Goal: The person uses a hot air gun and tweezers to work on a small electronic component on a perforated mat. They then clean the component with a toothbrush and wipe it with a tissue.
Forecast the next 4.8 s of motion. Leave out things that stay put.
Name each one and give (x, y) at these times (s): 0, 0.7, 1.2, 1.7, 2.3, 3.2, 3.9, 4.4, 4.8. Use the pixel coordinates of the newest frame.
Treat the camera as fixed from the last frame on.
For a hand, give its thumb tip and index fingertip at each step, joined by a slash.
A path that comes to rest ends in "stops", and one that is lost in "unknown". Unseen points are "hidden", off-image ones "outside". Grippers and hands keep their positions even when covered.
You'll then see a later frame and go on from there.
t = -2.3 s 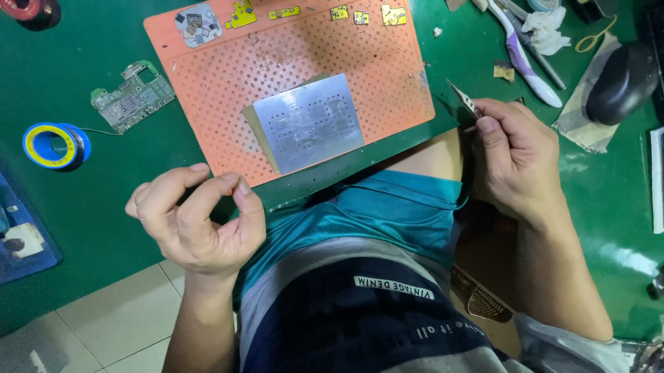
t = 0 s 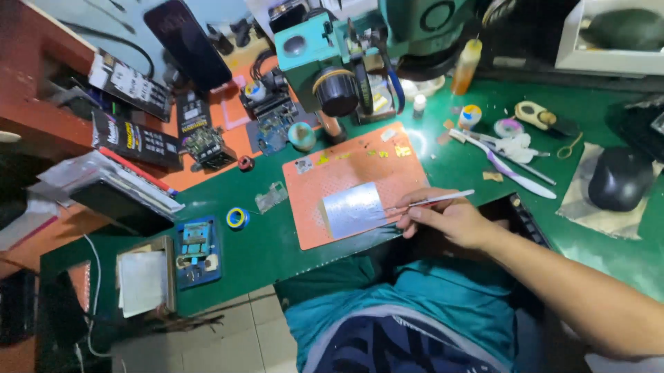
metal tweezers: (427, 201) (425, 196) (389, 190) (385, 187) (377, 188) stops
teal hot air gun: hidden hidden (221, 190) (225, 172) (236, 174) (251, 179) (242, 170) stops
right hand: (408, 210)/(399, 205) (417, 201)/(406, 201) (384, 194)/(375, 191) (383, 189)/(378, 186) (376, 187)/(371, 188) stops

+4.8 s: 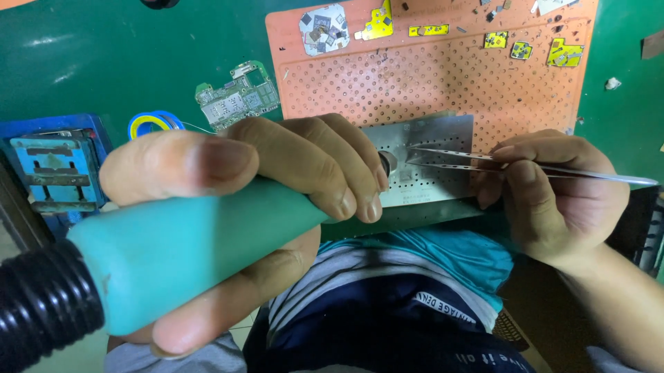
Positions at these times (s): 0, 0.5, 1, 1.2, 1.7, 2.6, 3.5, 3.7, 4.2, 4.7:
teal hot air gun: (216, 240) (267, 224) (254, 205) (259, 204) (257, 202) (268, 209) (276, 205) (279, 206) (286, 208) (288, 214)

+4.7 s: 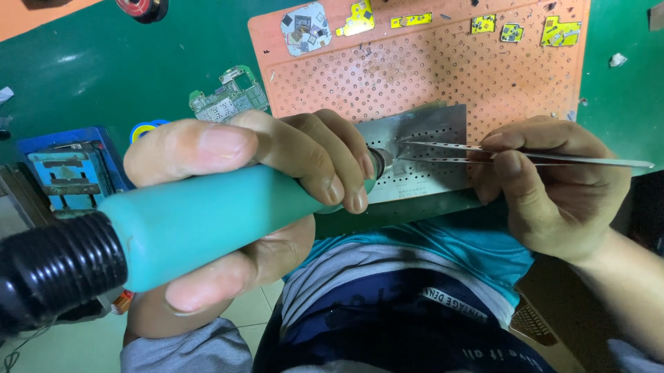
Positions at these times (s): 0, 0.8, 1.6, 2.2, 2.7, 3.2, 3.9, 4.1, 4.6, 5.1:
teal hot air gun: (228, 216) (216, 205) (213, 207) (217, 207) (221, 209) (225, 211) (225, 216) (221, 214) (217, 207) (215, 205)
left hand: (179, 303)/(229, 149) (174, 295)/(214, 129) (171, 300)/(207, 136) (175, 300)/(215, 135) (174, 299)/(220, 139) (172, 305)/(229, 145) (173, 310)/(225, 149) (174, 304)/(216, 147) (171, 296)/(205, 130) (166, 298)/(208, 132)

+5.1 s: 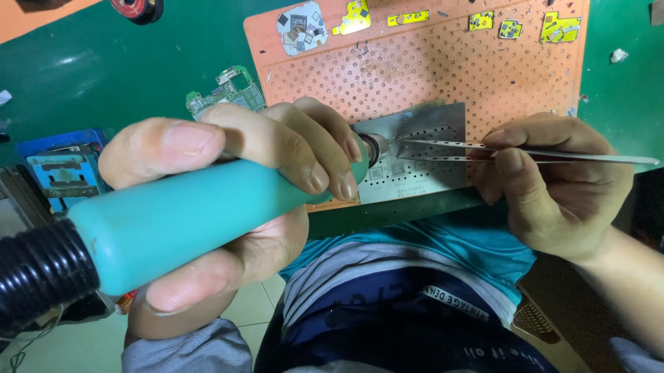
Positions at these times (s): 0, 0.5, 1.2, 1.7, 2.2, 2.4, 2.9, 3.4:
teal hot air gun: (209, 210) (208, 210) (208, 210) (208, 207) (208, 206) (205, 208) (215, 216) (234, 229)
left hand: (160, 304)/(199, 137) (162, 296)/(194, 137) (160, 301)/(199, 139) (165, 295)/(197, 133) (162, 299)/(187, 126) (161, 301)/(188, 128) (184, 281)/(270, 167) (279, 192)/(330, 206)

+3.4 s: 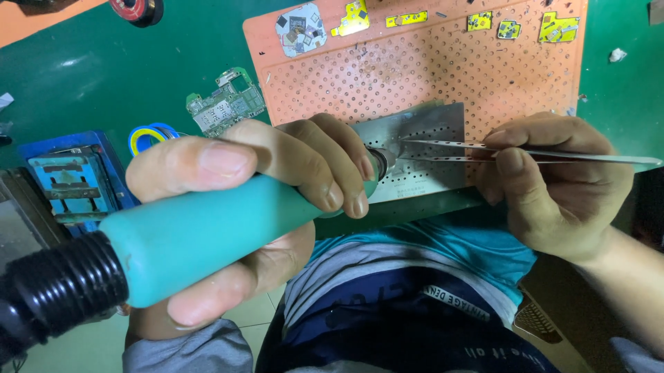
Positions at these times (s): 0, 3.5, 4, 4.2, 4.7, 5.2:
metal tweezers: (520, 152) (520, 168) (513, 181) (530, 201) outside outside
right hand: (509, 152)/(498, 145) (519, 162)/(497, 163) (512, 174)/(494, 170) (533, 195)/(509, 178) outside outside

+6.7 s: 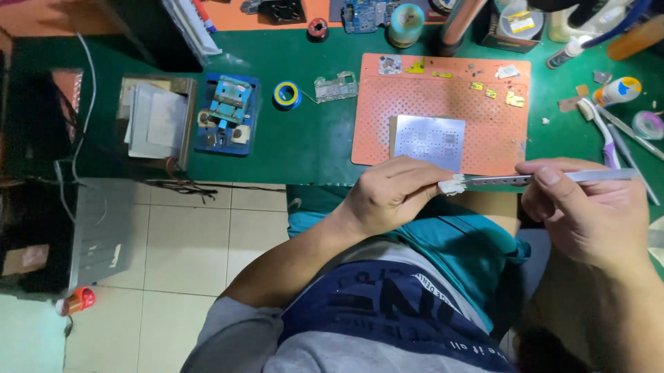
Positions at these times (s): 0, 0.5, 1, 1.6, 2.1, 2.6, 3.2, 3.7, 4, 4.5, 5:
metal tweezers: (545, 178) (538, 169) (383, 188) (333, 167) (338, 171) (403, 191) (405, 211) (376, 189) (349, 170) stops
crumpled white tissue: (451, 185) (346, 152) (322, 153) (319, 150) (320, 150) (325, 145) (297, 202) (334, 150) stops
left hand: (441, 184)/(448, 175) (346, 156)/(346, 149) (315, 159)/(318, 154) (313, 158)/(313, 157) (312, 156)/(314, 153) (326, 151)/(322, 132) (292, 195)/(297, 199) (330, 159)/(329, 158) (325, 157)/(325, 151) stops
right hand: (543, 170)/(526, 165) (541, 180)/(527, 158) (388, 198)/(378, 177) (348, 187)/(330, 165) (359, 198)/(340, 172) (408, 205)/(404, 182) (412, 227)/(408, 200) (382, 204)/(378, 175) (361, 192)/(347, 165) (368, 206)/(353, 177) (373, 200)/(354, 173)

